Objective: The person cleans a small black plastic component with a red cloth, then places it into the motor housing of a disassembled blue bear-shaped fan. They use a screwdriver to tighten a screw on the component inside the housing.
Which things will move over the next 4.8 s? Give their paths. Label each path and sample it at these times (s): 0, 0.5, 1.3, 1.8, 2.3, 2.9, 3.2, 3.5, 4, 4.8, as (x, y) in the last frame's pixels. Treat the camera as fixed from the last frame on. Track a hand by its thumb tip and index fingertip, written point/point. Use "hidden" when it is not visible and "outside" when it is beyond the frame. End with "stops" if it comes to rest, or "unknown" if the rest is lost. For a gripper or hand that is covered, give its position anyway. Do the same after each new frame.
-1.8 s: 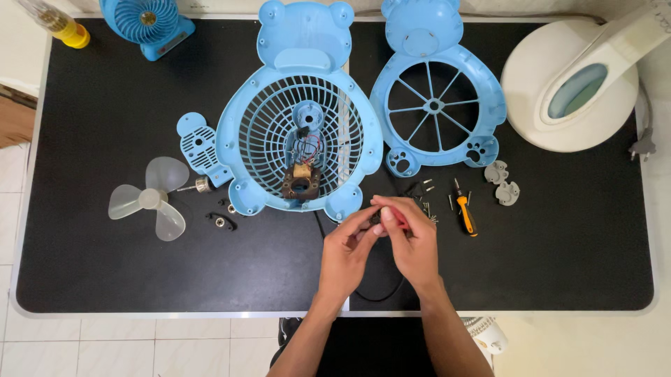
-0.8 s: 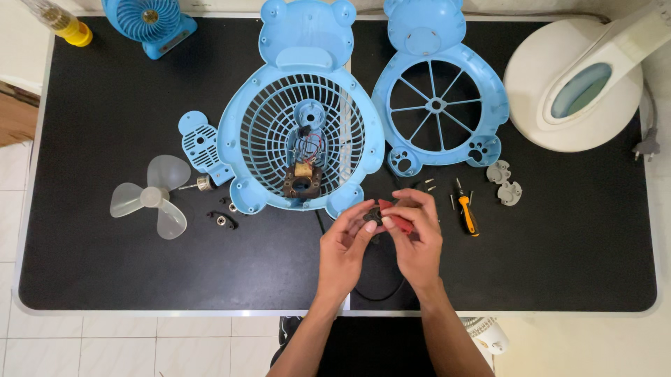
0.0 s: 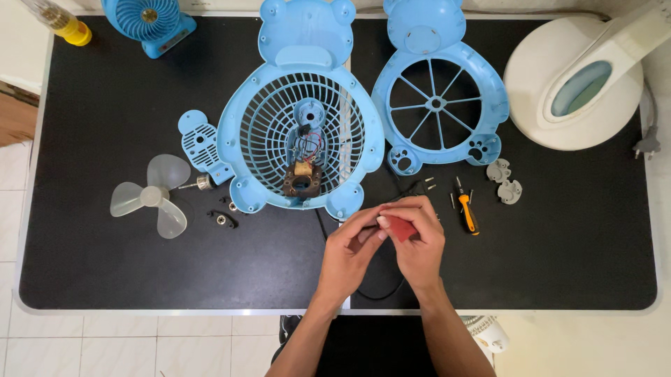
left hand: (385, 233)/(384, 207) (380, 229)/(379, 202) (381, 231)/(380, 210) (379, 230)/(380, 211) (380, 231)/(380, 213) (379, 232)/(377, 213) (380, 235)/(379, 216) (378, 236)/(380, 222) (374, 234)/(373, 218) (377, 230)/(380, 212)
right hand: (379, 219)/(387, 211) (381, 221)/(383, 207) (379, 226)/(380, 216) (383, 223)/(383, 218) (396, 215)/(392, 211) (384, 223)/(385, 209) (389, 214)/(387, 214) (385, 220)/(389, 222) (391, 221)/(391, 220) (386, 222)/(390, 217)

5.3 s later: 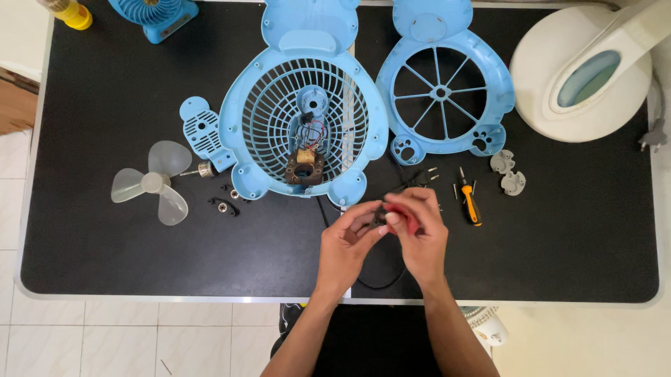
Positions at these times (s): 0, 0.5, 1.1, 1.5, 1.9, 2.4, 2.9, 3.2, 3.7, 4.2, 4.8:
red cloth: (406, 218) (399, 230) (400, 216) (392, 217) (389, 221) (390, 225) (400, 217) (402, 217) (393, 219) (400, 221) (399, 221)
black plastic switch cover: (381, 216) (378, 210) (374, 211) (370, 215) (366, 218) (372, 214) (372, 216) (375, 215) (370, 209) (375, 213) (376, 211)
left hand: (385, 231)/(382, 203) (379, 227)/(375, 201) (377, 225)/(372, 198) (376, 225)/(373, 199) (372, 224)/(371, 199) (376, 226)/(377, 202) (378, 224)/(376, 201) (376, 223)/(377, 202) (369, 216)/(371, 197) stops
right hand: (389, 217)/(392, 202) (379, 220)/(378, 213) (401, 213)/(399, 199) (382, 217)/(383, 205) (377, 223)/(378, 210) (382, 216)/(383, 212) (386, 213)/(390, 207) (384, 217)/(391, 208) (380, 220)/(380, 207) stops

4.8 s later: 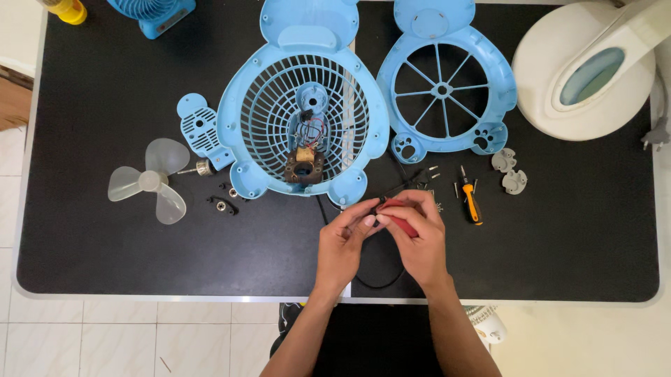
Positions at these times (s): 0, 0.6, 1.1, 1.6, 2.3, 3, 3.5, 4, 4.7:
red cloth: (402, 221) (427, 208) (441, 213) (443, 213) (450, 214) stops
black plastic switch cover: (377, 210) (379, 209) (386, 222) (376, 221) (374, 217) (371, 219) (371, 218) (380, 218) (395, 198)
left hand: (371, 218)/(377, 200) (369, 217)/(377, 196) (383, 224)/(388, 210) (374, 217)/(373, 216) (365, 209)/(367, 209) (363, 210)/(365, 205) (366, 212)/(371, 204) (366, 212)/(372, 206) (372, 224)/(369, 236)
right hand: (380, 218)/(383, 209) (421, 203)/(426, 186) (428, 209)/(435, 206) (425, 209)/(438, 202) (451, 218)/(455, 205) (449, 223)/(443, 212) (431, 214)/(435, 206) (373, 227)/(377, 206) (385, 203)/(394, 188)

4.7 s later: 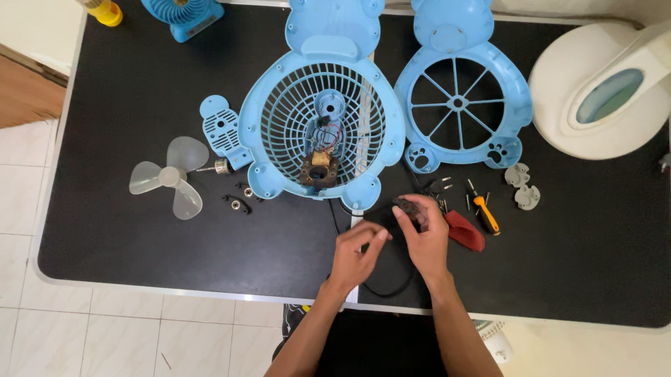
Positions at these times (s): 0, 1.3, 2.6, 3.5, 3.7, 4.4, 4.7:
black plastic switch cover: (407, 207) (389, 164) (386, 167) (382, 164) (383, 165) (400, 200) (396, 210)
black switch body with wires: (323, 121) hidden (324, 139) (324, 153) stops
left hand: (384, 232)/(380, 244) (315, 134)/(316, 125) (324, 146)/(325, 133) (321, 159)/(323, 152) (322, 162)/(322, 155) (324, 163)/(324, 151) (323, 160)/(324, 148)
right hand: (396, 212)/(406, 197) (379, 169)/(388, 153) (375, 173)/(384, 157) (373, 173)/(380, 155) (374, 173)/(381, 156) (391, 208)/(399, 193) (387, 218)/(394, 200)

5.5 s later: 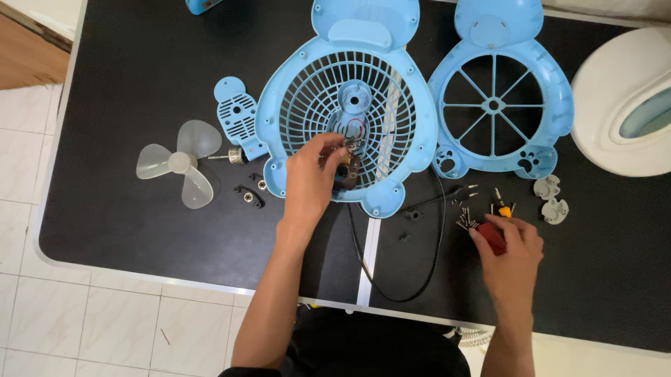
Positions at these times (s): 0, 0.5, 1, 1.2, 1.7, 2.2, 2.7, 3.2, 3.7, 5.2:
red cloth: (492, 238) (506, 221) (361, 147) (355, 149) (354, 157) (361, 150) (366, 143) (362, 139) (415, 158) (424, 229)
right hand: (473, 236)/(489, 218) (515, 216)/(520, 202) (358, 143)/(358, 124) (351, 146)/(347, 130) (352, 141)/(351, 132) (354, 140)/(354, 130) (357, 133)/(358, 119) (353, 139)/(353, 116) (411, 132)/(418, 119) (405, 242)/(406, 232)

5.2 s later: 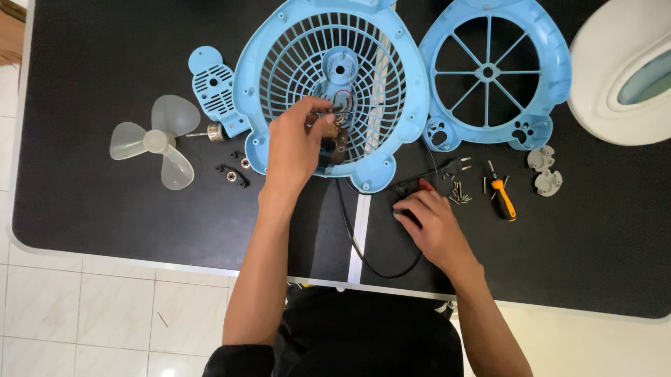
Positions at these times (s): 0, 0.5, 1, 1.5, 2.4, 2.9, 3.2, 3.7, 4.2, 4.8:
small black plastic knob: (397, 212) (401, 137) (345, 105) (338, 119) (331, 114) stops
right hand: (396, 215)/(397, 206) (399, 147)/(405, 126) (360, 104)/(360, 88) (349, 114)/(354, 110) (346, 116)/(347, 108) stops

